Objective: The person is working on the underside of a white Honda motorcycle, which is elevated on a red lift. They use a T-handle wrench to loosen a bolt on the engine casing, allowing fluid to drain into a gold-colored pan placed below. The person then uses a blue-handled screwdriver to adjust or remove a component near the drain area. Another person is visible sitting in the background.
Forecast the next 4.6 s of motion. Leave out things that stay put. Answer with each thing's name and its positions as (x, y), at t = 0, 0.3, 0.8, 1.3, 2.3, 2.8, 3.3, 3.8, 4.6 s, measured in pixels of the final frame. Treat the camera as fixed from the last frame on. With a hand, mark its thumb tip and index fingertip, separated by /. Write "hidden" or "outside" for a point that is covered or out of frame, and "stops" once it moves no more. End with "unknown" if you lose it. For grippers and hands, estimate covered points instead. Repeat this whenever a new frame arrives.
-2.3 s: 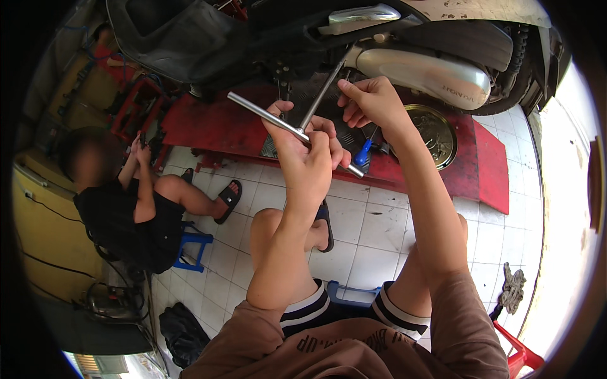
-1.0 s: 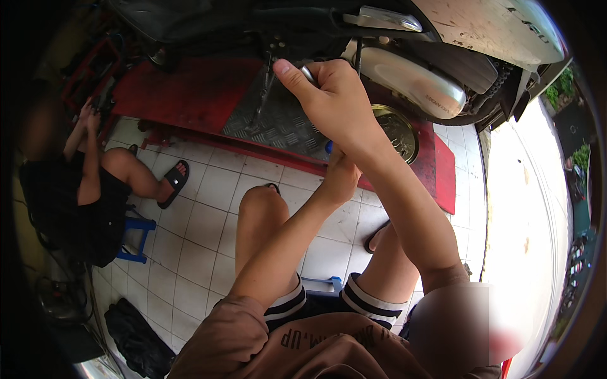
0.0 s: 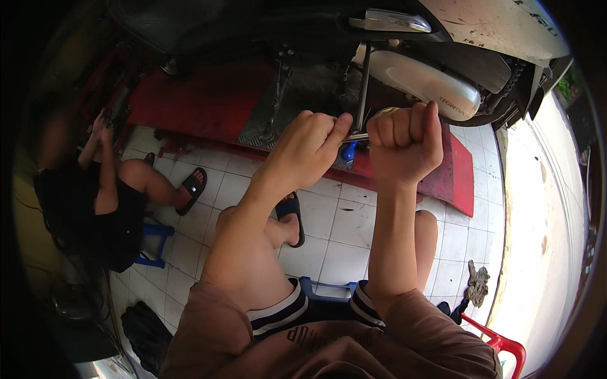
steel T-handle wrench: (362, 109) (361, 114) (372, 124) (388, 121) (421, 141) (398, 132) (391, 140) stops
blue-handled screwdriver: (351, 145) hidden hidden hidden (354, 139) (352, 126) (345, 124) (362, 118) (441, 165)
left hand: (353, 114)/(326, 148) (362, 136)/(342, 159) (364, 153)/(340, 168) (361, 145)/(330, 159) (353, 151)/(340, 149) (353, 137)/(339, 137) (347, 129)/(337, 138) (363, 123)/(351, 132) (388, 158)/(388, 159)
right hand: (437, 102)/(419, 141) (432, 106)/(413, 148) (442, 126)/(418, 161) (442, 126)/(415, 159) (385, 125)/(388, 145) (372, 126)/(373, 144) (356, 146)/(357, 146) (369, 127)/(372, 135) (438, 168)/(445, 181)

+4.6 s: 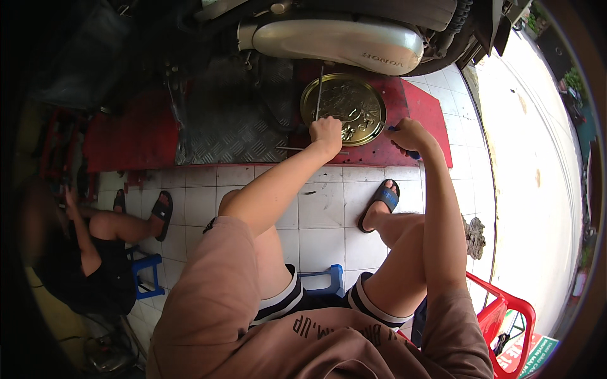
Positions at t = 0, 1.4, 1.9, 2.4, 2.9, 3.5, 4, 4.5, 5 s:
blue-handled screwdriver: (390, 129) (384, 130) (385, 130) (386, 131) (421, 158) (456, 135) (460, 132) (482, 122) (491, 126)
small dark screw: hidden (306, 84) (307, 84) (307, 89) (406, 58) (437, 45) (437, 44) (465, 40) hidden
left hand: (330, 133)/(332, 133) (303, 81)/(307, 75) (305, 84)/(310, 77) (307, 86)/(310, 81) (407, 59)/(405, 55) (439, 50)/(439, 42) (442, 52)/(440, 43) (459, 94)/(466, 101) (486, 108)/(488, 110)
right hand: (388, 134)/(399, 146) (383, 136)/(396, 148) (384, 137)/(397, 148) (386, 137)/(398, 142) (416, 166)/(419, 173) (452, 135)/(449, 153) (455, 130)/(453, 150) (488, 117)/(486, 134) (501, 159)/(510, 156)

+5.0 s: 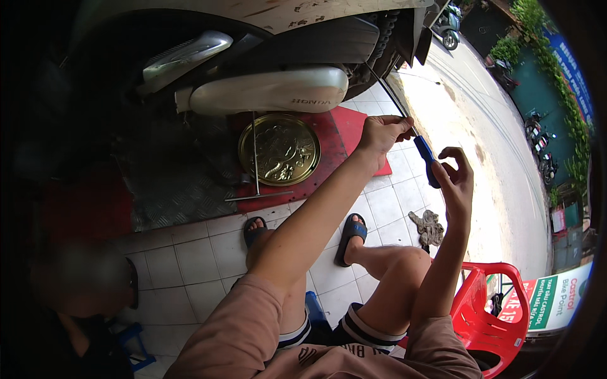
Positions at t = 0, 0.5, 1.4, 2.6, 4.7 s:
blue-handled screwdriver: (417, 136) (412, 137) (412, 133) (409, 136) (400, 136)
left hand: (410, 121)/(413, 122) (420, 145)/(419, 147) (422, 145)/(419, 146) (424, 147)/(422, 148) (410, 142)/(412, 147)
right hand: (432, 164)/(441, 158) (437, 160)/(428, 159) (439, 164)/(428, 161) (429, 164)/(415, 179) (417, 160)/(400, 171)

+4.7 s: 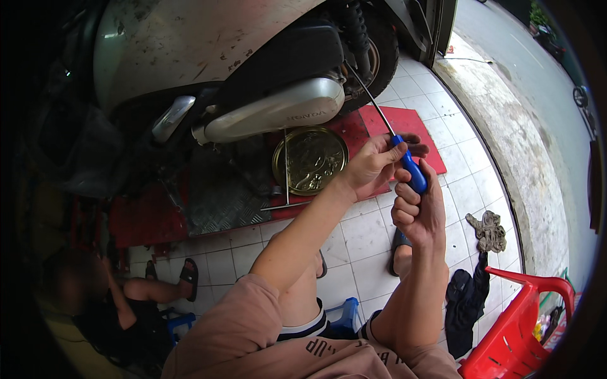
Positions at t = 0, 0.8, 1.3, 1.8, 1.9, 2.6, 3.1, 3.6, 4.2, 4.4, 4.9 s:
left hand: (405, 140)/(413, 145) (396, 137)/(406, 140) (399, 138)/(409, 138) (395, 131)/(405, 139) (394, 128)/(404, 138) (393, 130)/(401, 138) (392, 128)/(403, 134) (382, 125)/(406, 137) (380, 121)/(407, 134) (384, 123)/(409, 134) (345, 128)/(345, 138)
right hand: (419, 160)/(401, 176) (409, 159)/(398, 171) (407, 161)/(395, 174) (404, 160)/(401, 167) (405, 160)/(404, 166) (393, 162)/(397, 160) (397, 163)/(404, 155) (394, 153)/(391, 156) (389, 154)/(397, 153) (401, 142)/(396, 155) (398, 147)/(405, 153)

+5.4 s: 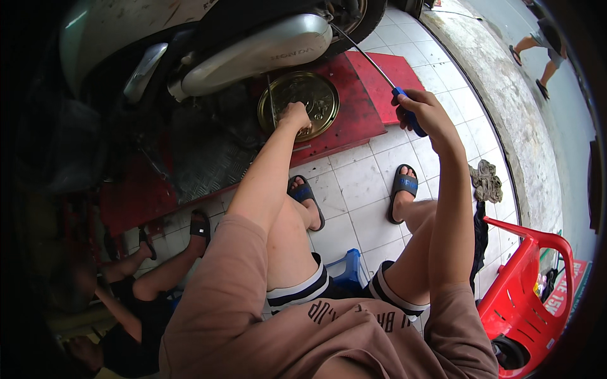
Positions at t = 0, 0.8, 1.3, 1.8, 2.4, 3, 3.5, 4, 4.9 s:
blue-handled screwdriver: (396, 89) (405, 115) (409, 116) (410, 115) (405, 114) (422, 102) (401, 37) (388, 21) outside
small dark screw: hidden (321, 73) (320, 72) (322, 73) (325, 74) (327, 22) outside outside hidden
left hand: (308, 127)/(299, 116) (325, 77)/(327, 73) (317, 70)/(321, 67) (319, 72)/(324, 71) (322, 71)/(327, 71) (328, 25)/(327, 17) outside outside (381, 9)/(406, 7)
right hand: (399, 93)/(393, 103) (413, 124)/(416, 130) (416, 125)/(417, 125) (418, 127)/(418, 121) (413, 123)/(414, 127) (427, 116)/(423, 109) (408, 50)/(411, 47) (404, 38)/(412, 31) (439, 32)/(428, 31)

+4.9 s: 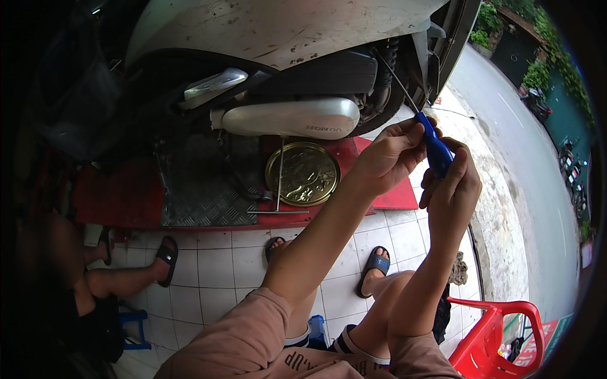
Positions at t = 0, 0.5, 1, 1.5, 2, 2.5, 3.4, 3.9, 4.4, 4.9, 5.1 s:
left hand: (418, 123)/(432, 124) (427, 123)/(430, 126) (418, 123)/(428, 123) (419, 122)/(430, 122) (423, 127)/(434, 122) (428, 119)/(435, 131) (422, 118)/(435, 128) (427, 119)/(439, 122) (428, 121)/(440, 125) (424, 120)/(438, 119) (432, 118)/(443, 121)
right hand: (450, 148)/(442, 144) (448, 157)/(446, 170) (438, 156)/(441, 168) (446, 158)/(455, 155) (450, 166)/(464, 154) (445, 160)/(456, 160) (440, 168)/(453, 160) (444, 162)/(462, 151) (446, 146)/(451, 158) (463, 148)/(447, 170) (451, 158)/(465, 150)

